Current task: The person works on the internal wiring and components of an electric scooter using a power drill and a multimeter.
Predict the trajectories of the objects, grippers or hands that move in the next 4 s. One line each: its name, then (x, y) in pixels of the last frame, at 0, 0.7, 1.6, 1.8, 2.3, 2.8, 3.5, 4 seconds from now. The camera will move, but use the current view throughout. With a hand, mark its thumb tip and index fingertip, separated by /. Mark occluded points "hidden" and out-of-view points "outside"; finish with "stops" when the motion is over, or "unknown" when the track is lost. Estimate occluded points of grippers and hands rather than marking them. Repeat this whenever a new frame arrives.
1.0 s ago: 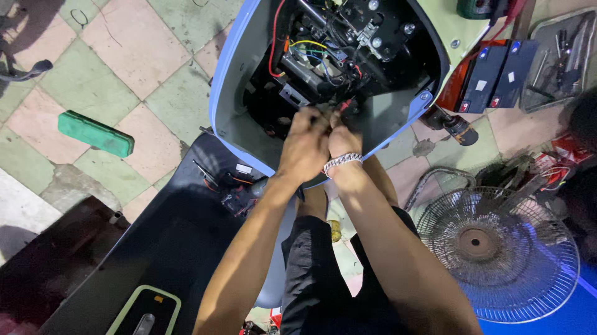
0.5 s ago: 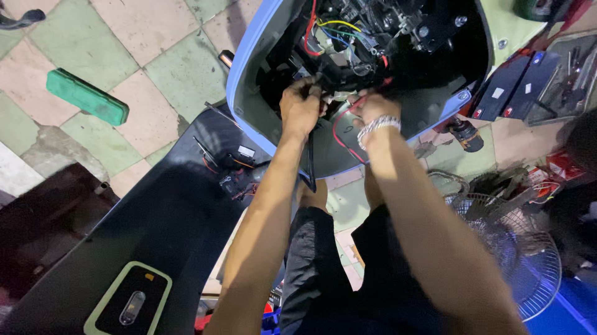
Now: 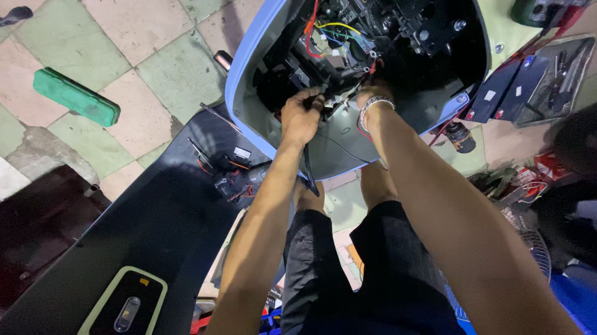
red multimeter probe with lead: (360, 104) (353, 96) (350, 100) (348, 101) (347, 101) (349, 104) (361, 83) hidden
thick black cable with white connector: (328, 102) (334, 103) (339, 101) (338, 101) (338, 100) (341, 99) (330, 114) (300, 106)
digital multimeter with rotary dial: (546, 9) (546, 9) (546, 9) (546, 9) (546, 9) (546, 9) (546, 9) outside
left hand: (320, 98)/(318, 91) (331, 40)/(325, 35) (334, 43)/(330, 40) (333, 42)/(332, 41) (335, 44)/(332, 41) (334, 41)/(329, 41) (340, 102)/(334, 97) outside
right hand: (367, 82)/(360, 83) (362, 80)/(354, 84) (356, 85)/(348, 87) (355, 88)/(347, 89) (356, 85)/(348, 87) (357, 84)/(350, 87) (351, 87)/(344, 91) (340, 87)/(335, 92)

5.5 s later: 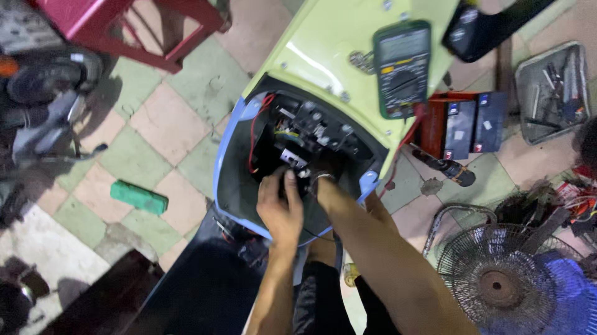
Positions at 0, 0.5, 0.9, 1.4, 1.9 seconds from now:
thick black cable with white connector: (300, 175) (320, 168) stops
left hand: (290, 173)/(288, 167) (291, 147)/(289, 143) (288, 147)/(285, 144) (288, 140)/(283, 137) (297, 147)/(294, 138)
right hand: (313, 160)/(317, 158) (331, 151)/(325, 152) (335, 148)/(328, 151) stops

